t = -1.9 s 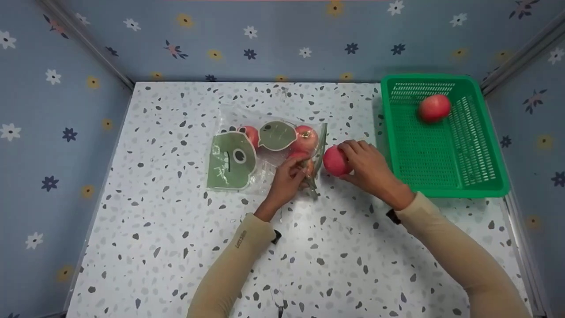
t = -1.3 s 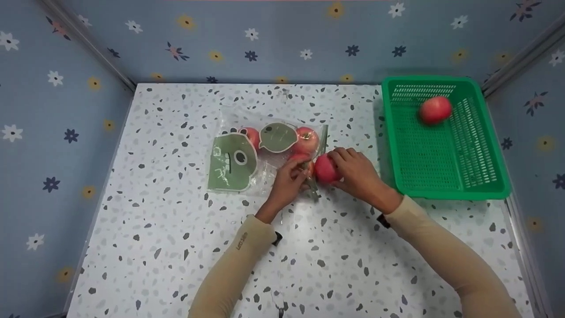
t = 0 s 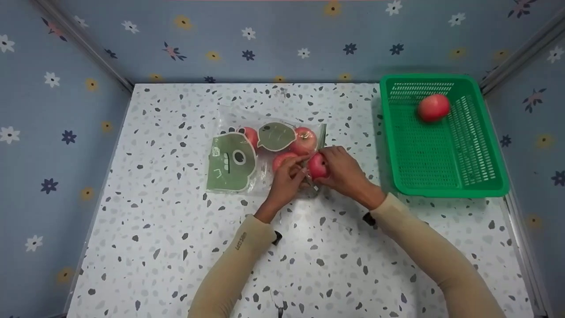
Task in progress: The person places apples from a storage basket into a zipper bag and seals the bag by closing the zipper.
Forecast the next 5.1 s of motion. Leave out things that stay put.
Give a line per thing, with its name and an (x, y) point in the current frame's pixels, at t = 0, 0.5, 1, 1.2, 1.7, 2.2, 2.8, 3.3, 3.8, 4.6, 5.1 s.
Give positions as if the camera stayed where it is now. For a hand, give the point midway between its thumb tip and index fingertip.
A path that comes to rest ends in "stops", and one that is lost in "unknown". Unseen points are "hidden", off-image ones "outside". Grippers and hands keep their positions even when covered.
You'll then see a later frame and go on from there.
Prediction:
red apple: (320, 166) (317, 166) (317, 169) (318, 170) (315, 168) (304, 166) (294, 166) stops
right hand: (311, 162) (306, 160) (307, 164) (311, 165) (310, 163) (302, 162) (295, 164) (299, 167) (327, 164) (384, 137) (406, 125)

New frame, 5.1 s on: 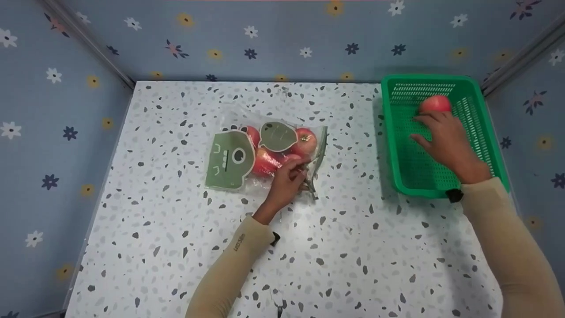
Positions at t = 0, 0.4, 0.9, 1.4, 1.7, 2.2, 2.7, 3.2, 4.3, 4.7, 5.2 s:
red apple: (435, 108) (433, 110) (433, 110) (432, 110) (433, 109) (434, 119) (436, 125) (431, 124) (406, 128) (383, 140) (353, 160)
right hand: (407, 125) (420, 114) (423, 105) (427, 105) (429, 105) (429, 111) (430, 120) (425, 120) (401, 124) (377, 135) (348, 156)

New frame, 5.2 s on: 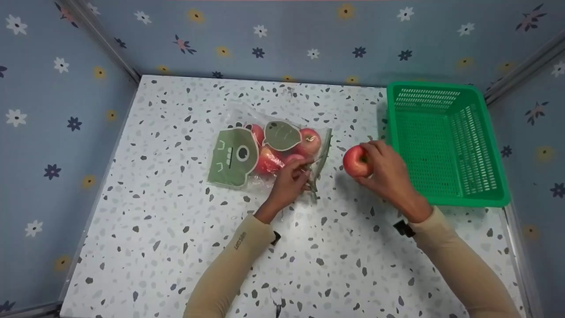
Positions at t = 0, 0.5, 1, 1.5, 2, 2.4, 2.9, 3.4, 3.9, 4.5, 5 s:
red apple: (358, 162) (341, 168) (328, 170) (323, 171) (321, 169) (319, 169) (317, 171) (314, 171) (308, 168) (299, 165) (294, 165)
right hand: (352, 158) (334, 164) (322, 165) (314, 165) (310, 161) (306, 160) (302, 162) (309, 166) (305, 164) (302, 162) (297, 160)

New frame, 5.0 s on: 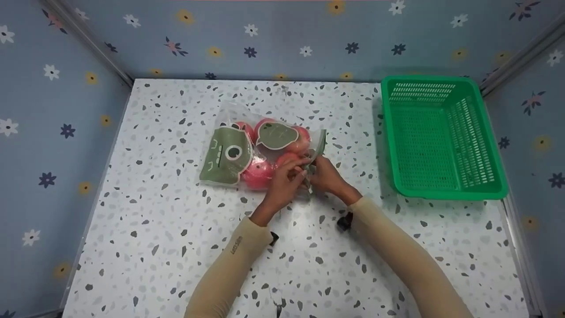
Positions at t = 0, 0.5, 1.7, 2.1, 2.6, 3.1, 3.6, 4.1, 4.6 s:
left hand: (303, 163) (302, 164) (305, 170) (305, 170) (304, 176) (296, 191) (303, 192) (303, 195) (300, 190)
right hand: (292, 159) (302, 164) (323, 128) (318, 125) stops

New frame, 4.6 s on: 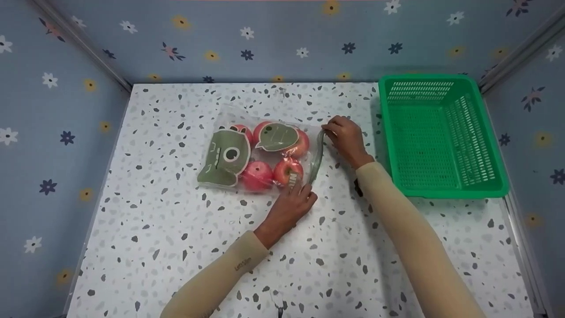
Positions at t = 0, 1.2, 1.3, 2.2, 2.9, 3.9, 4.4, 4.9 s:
clear zipper bag with green cartoon print: (261, 155) (262, 153) (262, 153) (274, 145) (283, 141) (301, 131) (311, 130) (323, 130)
red apple: (257, 177) (257, 175) (257, 175) (250, 158) (262, 157) (266, 142) (275, 142) (287, 146)
red apple: (288, 173) (288, 173) (288, 173) (279, 153) (282, 147) (291, 136) (302, 136) (316, 140)
left hand: (300, 192) (286, 189) (285, 190) (264, 163) (249, 140) (250, 116) (253, 107) (258, 102)
right hand: (317, 124) (319, 124) (320, 123) (331, 117) (347, 118) (370, 107) (384, 101) (401, 94)

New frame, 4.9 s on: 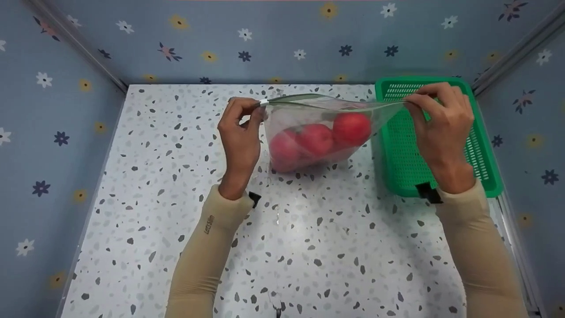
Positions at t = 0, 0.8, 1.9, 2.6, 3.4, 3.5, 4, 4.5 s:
red apple: (286, 147) (294, 152) (297, 156) stops
left hand: (257, 103) (264, 97) (268, 101) (271, 105) (270, 105) stops
right hand: (399, 96) (404, 84) (287, 93) (271, 95) (298, 90) (302, 89) (321, 87) (335, 86)

